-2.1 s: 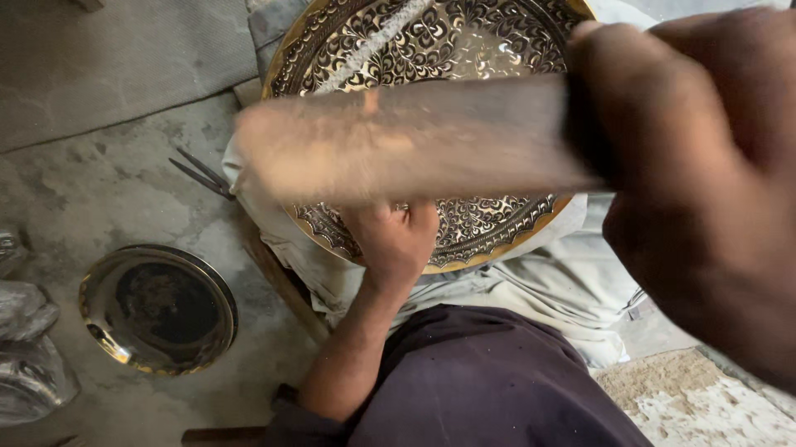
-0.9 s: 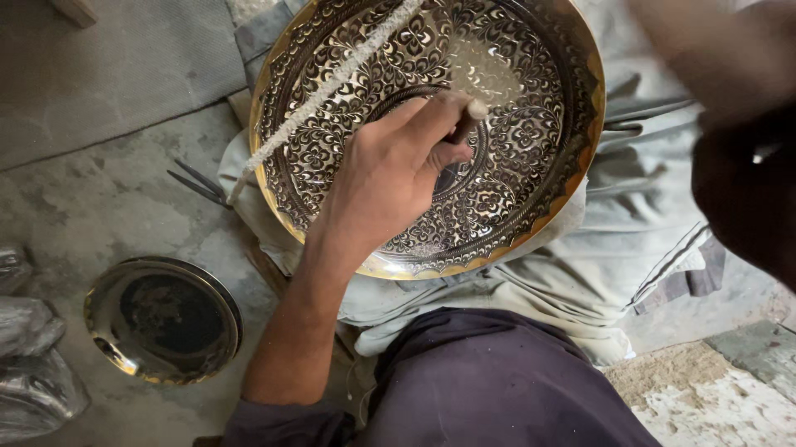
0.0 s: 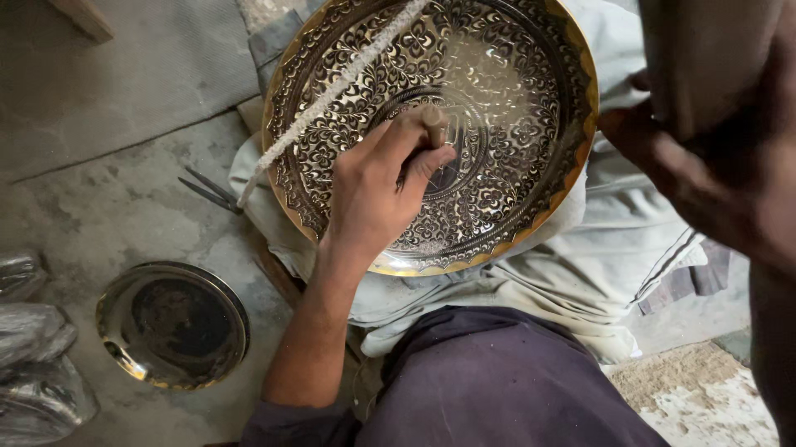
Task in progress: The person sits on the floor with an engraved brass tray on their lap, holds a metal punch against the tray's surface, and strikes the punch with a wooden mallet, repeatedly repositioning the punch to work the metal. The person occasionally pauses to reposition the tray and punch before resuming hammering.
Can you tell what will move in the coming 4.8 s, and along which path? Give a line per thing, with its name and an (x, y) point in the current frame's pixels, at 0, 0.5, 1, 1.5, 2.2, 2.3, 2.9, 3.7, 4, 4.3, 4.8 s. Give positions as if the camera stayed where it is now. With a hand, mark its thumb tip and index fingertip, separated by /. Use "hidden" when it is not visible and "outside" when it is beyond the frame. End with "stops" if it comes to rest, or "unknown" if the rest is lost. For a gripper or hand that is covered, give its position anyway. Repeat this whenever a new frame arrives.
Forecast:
wooden mallet stick: (709, 62) (598, 47) (596, 48) (585, 58) (500, 102) (532, 75) (518, 105) (524, 98) (522, 95) (538, 71) (585, 80)
metal punch: (434, 130) (430, 125) (438, 123) (442, 126) (445, 138) (448, 131) (451, 139) (456, 136) (462, 136) (468, 133) (471, 131)
left hand: (454, 149)/(439, 113) (449, 144)/(433, 118) (452, 147)/(438, 119) (453, 150)/(443, 114) (455, 151)/(442, 119) (457, 153)/(447, 122) (458, 156)/(458, 122) (458, 156)/(472, 110) (460, 157)/(473, 112) (458, 158)/(470, 114) (458, 162)/(469, 121)
right hand: (629, 135)/(698, 43) (580, 89)/(584, 57) (589, 89)/(600, 32) (566, 107)/(598, 67) (617, 155)/(630, 96) (615, 158)/(640, 94) (622, 163)/(655, 107) (589, 168)/(647, 122) (601, 167)/(633, 135) (604, 161)/(631, 150) (595, 169)/(624, 158)

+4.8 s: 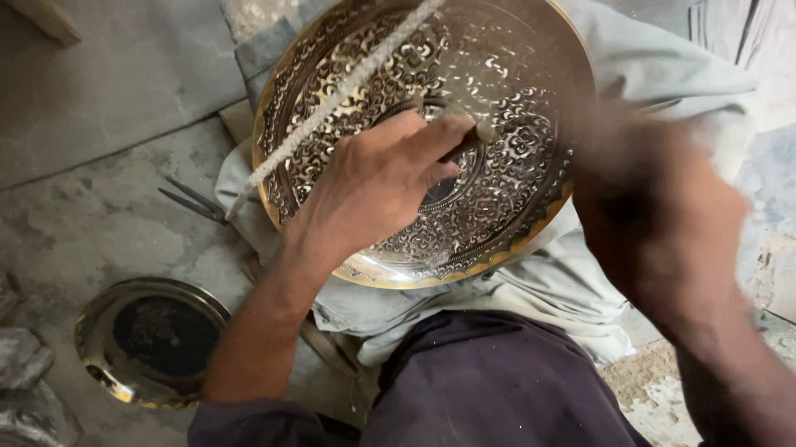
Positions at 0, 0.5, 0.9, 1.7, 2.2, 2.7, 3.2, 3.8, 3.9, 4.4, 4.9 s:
wooden mallet stick: (585, 87) (721, 153) (592, 114) (699, 148) (664, 121) (599, 109) (551, 114) (751, 165) (733, 160) (613, 104) (558, 109)
metal punch: (470, 140) (473, 143) (473, 145) (445, 141) (447, 144) (451, 145) (444, 132) (498, 124) (495, 126) (491, 128) (492, 131)
left hand: (457, 171)/(469, 130) (455, 168)/(470, 125) (455, 171)/(472, 132) (443, 170)/(443, 121) (442, 170)/(449, 125) (440, 172)/(450, 133) (446, 160)/(446, 126) (478, 152)/(496, 112) (479, 154)/(493, 110) (475, 154)/(488, 116) (471, 158)/(495, 118)
right hand: (596, 176)/(626, 165) (589, 179)/(658, 132) (586, 212)/(656, 153) (591, 178)/(646, 145) (572, 156)/(620, 138) (575, 181)/(624, 138) (583, 207)/(620, 170) (669, 174)/(726, 132) (645, 190)/(691, 167) (612, 183)/(660, 134) (605, 205)/(647, 168)

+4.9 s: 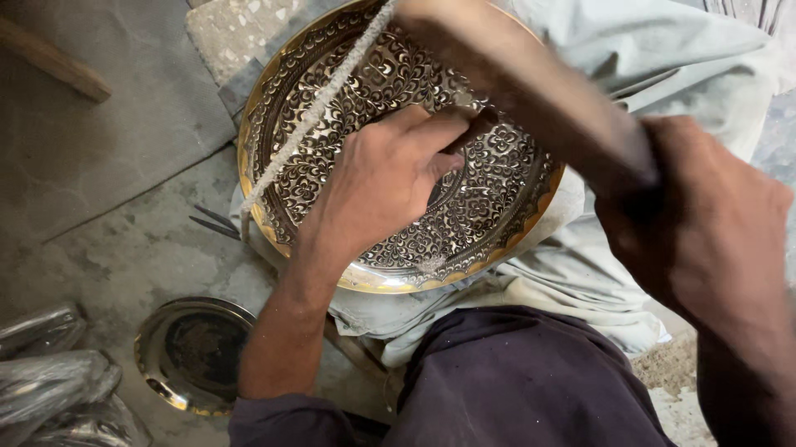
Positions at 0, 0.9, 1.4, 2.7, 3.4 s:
wooden mallet stick: (541, 97) (585, 98) (374, 176) (491, 103) (314, 147)
metal punch: (473, 129) (474, 138) hidden (424, 156) (385, 218)
left hand: (458, 158)/(473, 116) (450, 150)/(474, 123) (421, 188)/(406, 185) (436, 157)/(417, 150) (408, 183)/(384, 185)
right hand: (602, 188)/(640, 145) (658, 163)/(671, 119) (569, 148)/(509, 91) (636, 113)/(607, 60) (529, 138)/(476, 57)

